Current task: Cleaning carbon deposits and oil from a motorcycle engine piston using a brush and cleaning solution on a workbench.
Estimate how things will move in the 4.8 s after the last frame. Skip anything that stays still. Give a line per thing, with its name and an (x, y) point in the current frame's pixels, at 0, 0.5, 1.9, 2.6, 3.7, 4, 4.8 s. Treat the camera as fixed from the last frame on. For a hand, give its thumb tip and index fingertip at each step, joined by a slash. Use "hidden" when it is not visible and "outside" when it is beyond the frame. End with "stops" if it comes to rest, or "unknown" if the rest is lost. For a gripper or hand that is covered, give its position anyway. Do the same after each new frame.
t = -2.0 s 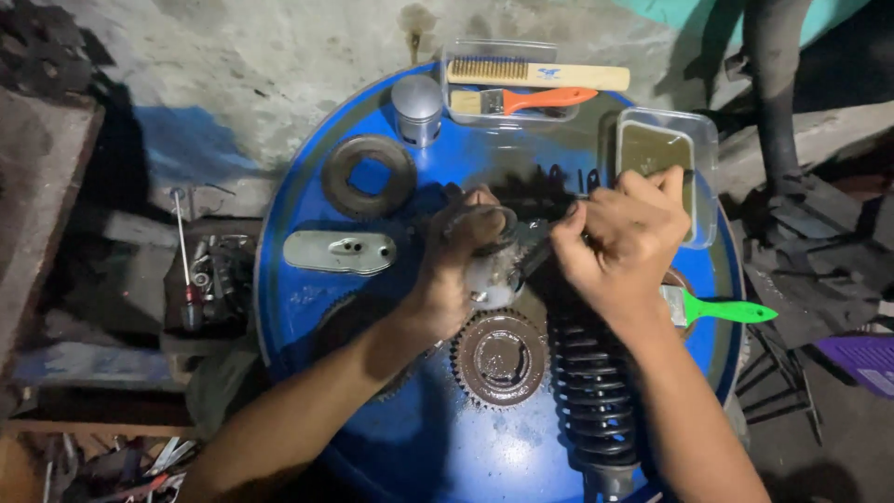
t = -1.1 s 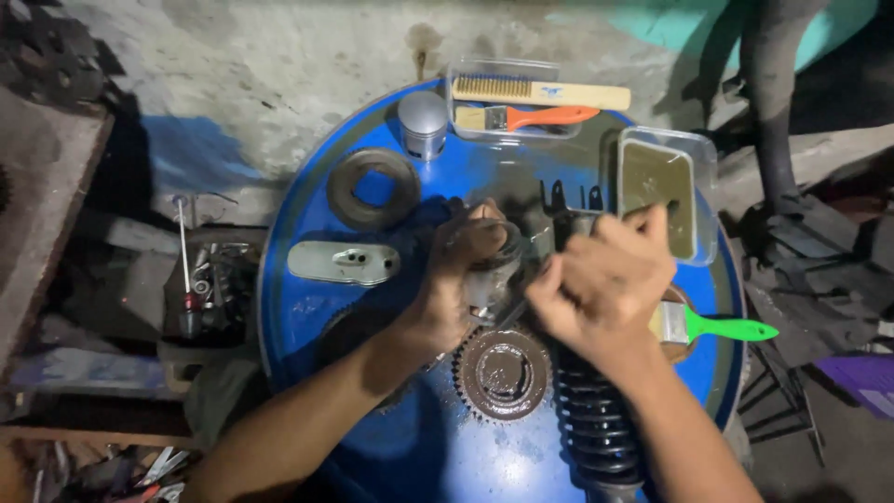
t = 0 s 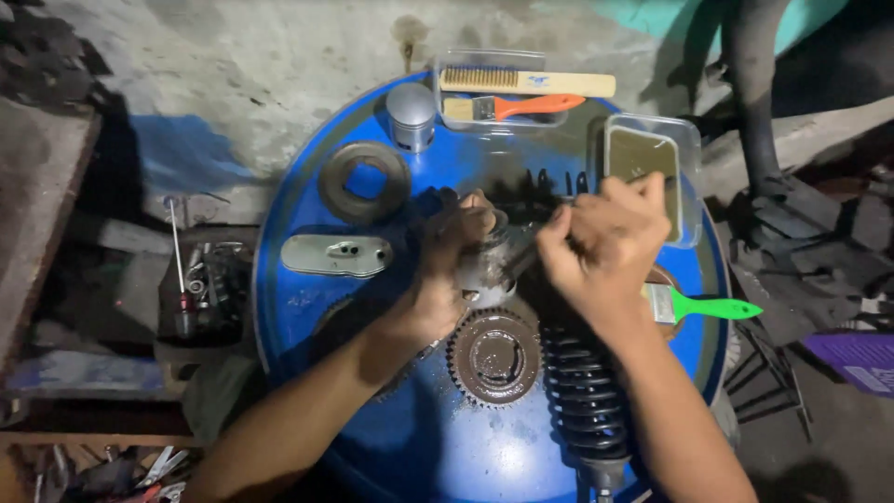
dirty metal piston: (487, 258) (486, 256) (491, 265) (475, 251) (462, 233) (468, 240) (472, 249)
small black scrubbing brush: (576, 229) (585, 223) (564, 223) (558, 246) (578, 221) (549, 254) (566, 242)
left hand: (494, 216)/(490, 231) (495, 216)/(489, 240) (502, 220)/(503, 240) (499, 198)/(481, 225) (465, 186)/(458, 214) (483, 198)/(470, 220) (484, 210)/(463, 230)
right hand: (562, 208)/(576, 256) (570, 203)/(583, 253) (548, 211)/(572, 260) (519, 243)/(526, 253) (548, 218)/(554, 221) (508, 262)/(510, 259) (526, 247)/(530, 249)

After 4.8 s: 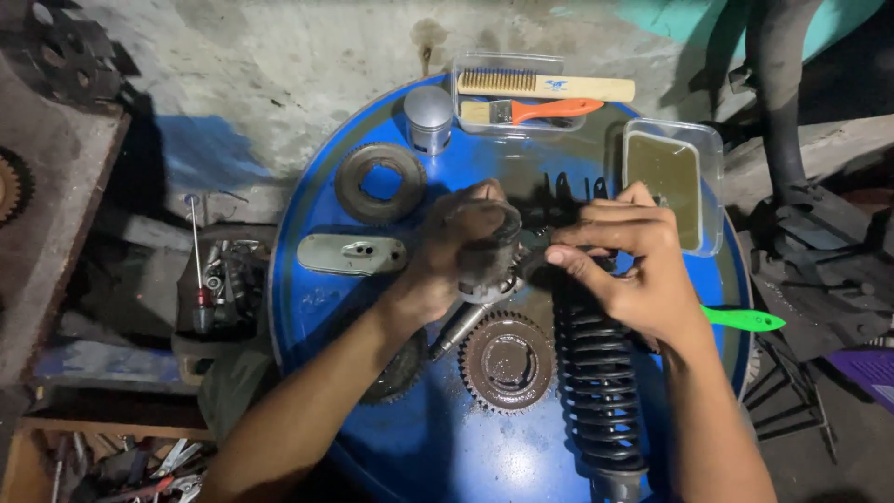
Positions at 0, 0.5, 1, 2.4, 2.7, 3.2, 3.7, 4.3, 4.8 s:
small black scrubbing brush: (584, 247) (570, 253) (572, 249) (555, 249) (568, 242) (561, 247) (556, 250) (572, 243) (574, 234)
left hand: (502, 214)/(479, 233) (503, 195)/(489, 222) (503, 206)/(492, 226) (488, 206)/(483, 229) (493, 207)/(471, 243) (493, 204)/(459, 232) (493, 203)/(455, 238) (493, 203)/(462, 241) (498, 205)/(468, 234)
right hand: (543, 252)/(547, 254) (527, 260)/(532, 257) (532, 263)/(542, 267) (511, 275)/(534, 290) (542, 251)/(564, 270) (523, 263)/(555, 283) (516, 263)/(547, 283) (537, 257)/(565, 274) (532, 251)/(559, 271)

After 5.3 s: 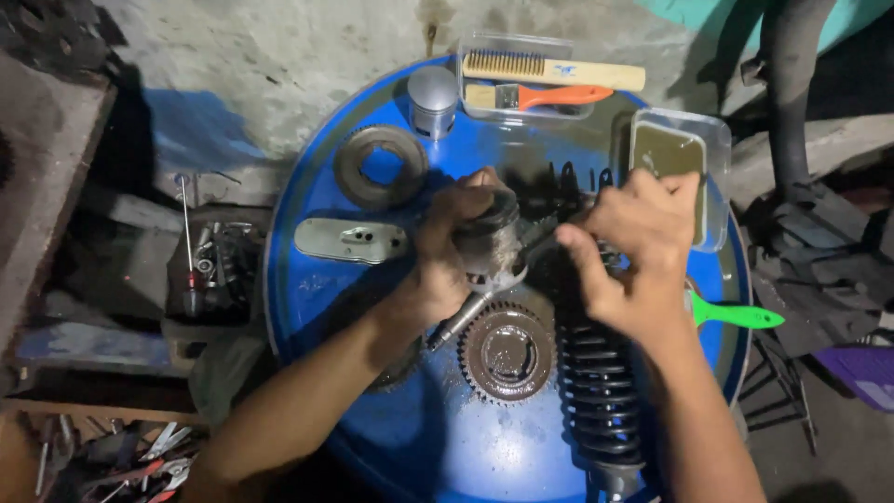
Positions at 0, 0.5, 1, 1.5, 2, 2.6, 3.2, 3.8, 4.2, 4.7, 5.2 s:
dirty metal piston: (489, 239) (486, 249) (504, 194) (507, 192) (503, 187) (495, 202) (498, 233) (501, 244) (504, 243) (503, 245) (503, 252)
small black scrubbing brush: (594, 214) (611, 203) (701, 158) (676, 169) (644, 173) (697, 173) (600, 218) (577, 238) (613, 205) (614, 200) (598, 213)
left hand: (495, 200)/(473, 228) (485, 203)/(503, 228) (548, 246)/(516, 163) (542, 240)/(522, 158) (520, 154)/(524, 137) (534, 213)/(532, 175) (504, 187)/(510, 213) (498, 205)/(485, 225) (501, 210)/(491, 225) (493, 203)/(484, 220) (495, 226)/(484, 243)
right hand: (558, 229)/(581, 256) (577, 202)/(587, 235) (701, 153)/(695, 157) (662, 163)/(659, 167) (620, 168)/(622, 170) (670, 163)/(677, 165) (557, 225)/(579, 242) (536, 244)/(572, 265) (571, 213)/(604, 237) (574, 213)/(607, 241) (572, 222)/(599, 256)

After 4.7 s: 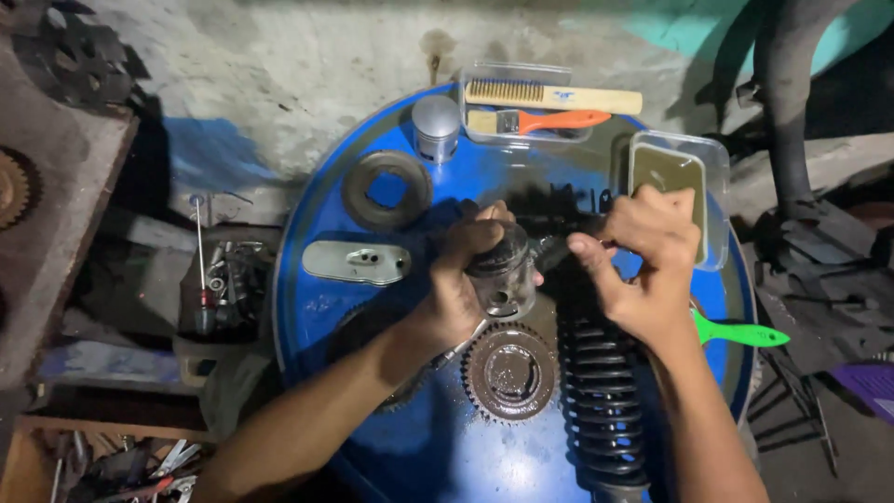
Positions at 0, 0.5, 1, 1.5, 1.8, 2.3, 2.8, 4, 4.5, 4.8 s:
dirty metal piston: (501, 271) (501, 278) (501, 277) (493, 274) (490, 278) (490, 263) (491, 265) (506, 284) stops
small black scrubbing brush: (608, 228) (592, 241) (589, 240) (568, 270) (563, 271) (578, 253) (593, 233) (601, 250) (599, 241) (601, 255)
left hand: (491, 231)/(483, 247) (493, 253)/(483, 268) (498, 246)/(485, 268) (494, 239)/(490, 264) (484, 244)/(484, 263) (490, 227)/(475, 250) (491, 229)/(476, 245) (518, 237)/(518, 248) (511, 236)/(511, 255) (516, 244)/(503, 258)
right hand: (569, 241)/(602, 267) (567, 250)/(594, 281) (558, 252)/(595, 286) (533, 289)/(576, 321) (522, 289)/(566, 318) (546, 257)/(576, 284) (552, 244)/(588, 275) (589, 231)/(598, 282) (594, 227)/(605, 273) (574, 231)/(594, 288)

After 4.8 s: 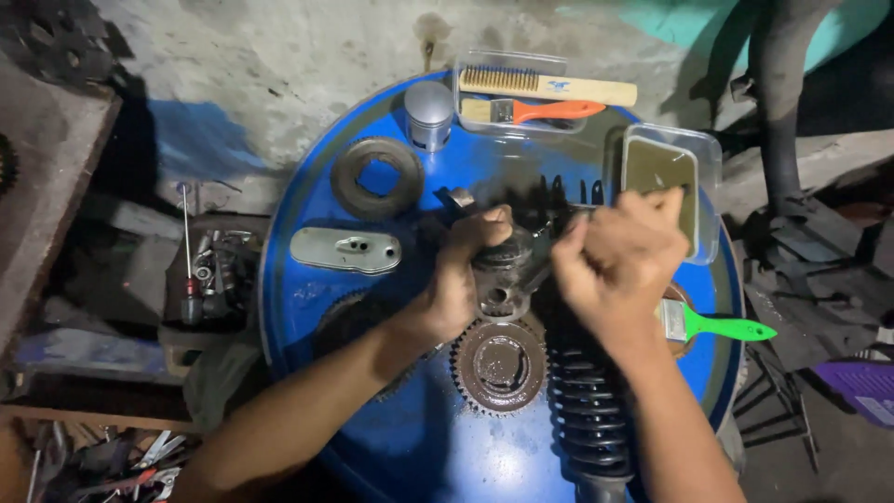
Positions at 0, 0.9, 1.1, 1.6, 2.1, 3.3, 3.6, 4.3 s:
dirty metal piston: (501, 277) (502, 272) (503, 277) (506, 277) (500, 261) (519, 251) (514, 252) (506, 234)
small black scrubbing brush: (596, 243) (598, 253) (604, 253) (593, 257) (645, 221) (683, 185) (696, 186) (709, 174)
left hand: (511, 231)/(498, 245) (520, 223)/(508, 249) (510, 222)/(509, 240) (512, 231)/(524, 238) (498, 186)/(521, 225) (533, 277)/(525, 211) (531, 260)/(521, 209) (508, 260)/(508, 198)
right hand: (570, 218)/(588, 277) (566, 240)/(583, 287) (566, 238)/(581, 283) (557, 244)/(574, 295) (624, 200)/(628, 263) (674, 162)/(679, 189) (686, 162)/(687, 181) (698, 157)/(700, 175)

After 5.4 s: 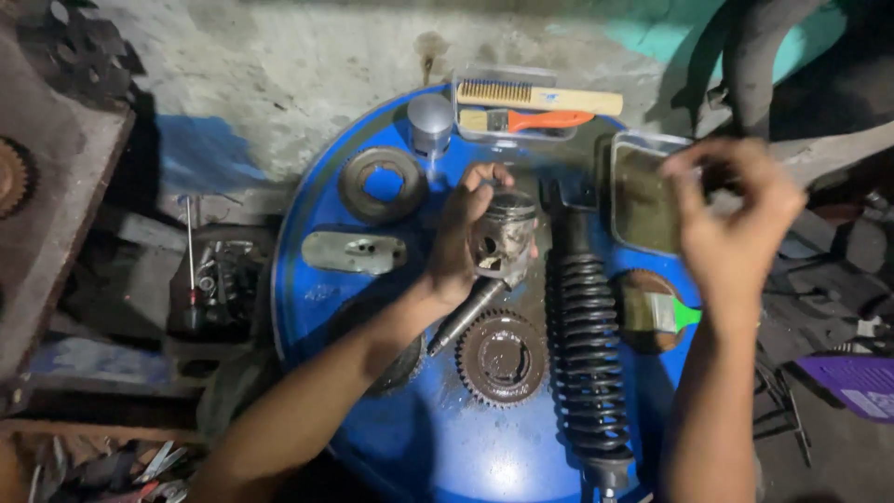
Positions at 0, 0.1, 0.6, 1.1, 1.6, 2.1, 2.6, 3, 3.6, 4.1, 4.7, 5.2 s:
dirty metal piston: (504, 235) (504, 237) (486, 250) (486, 246) (494, 256) (489, 252) (493, 261) (501, 253) (501, 259) (509, 248) (494, 249) (544, 244)
small black scrubbing brush: (715, 173) (620, 224) (554, 243) (549, 241) (565, 233) (574, 229) (543, 243) (581, 209) (591, 224) (588, 232) (594, 235) (629, 205)
left hand: (486, 190)/(507, 188) (489, 190)/(517, 188) (487, 213)/(492, 227) (494, 201)/(489, 221) (493, 221)/(488, 234) (486, 211)/(476, 230) (498, 211)/(499, 236) (514, 207)/(522, 230) (500, 220)/(508, 234) (511, 199)/(526, 201) (485, 206)/(517, 220) (562, 302)/(552, 204)
right hand: (675, 161)/(676, 167) (573, 224)/(584, 234) (500, 268)/(514, 268) (502, 262)/(514, 265) (519, 250)/(529, 255) (527, 242)/(548, 249) (493, 261)/(508, 269) (558, 207)/(574, 233) (572, 212)/(589, 247) (564, 217)/(586, 256) (561, 218)/(588, 263) (616, 187)/(634, 238)

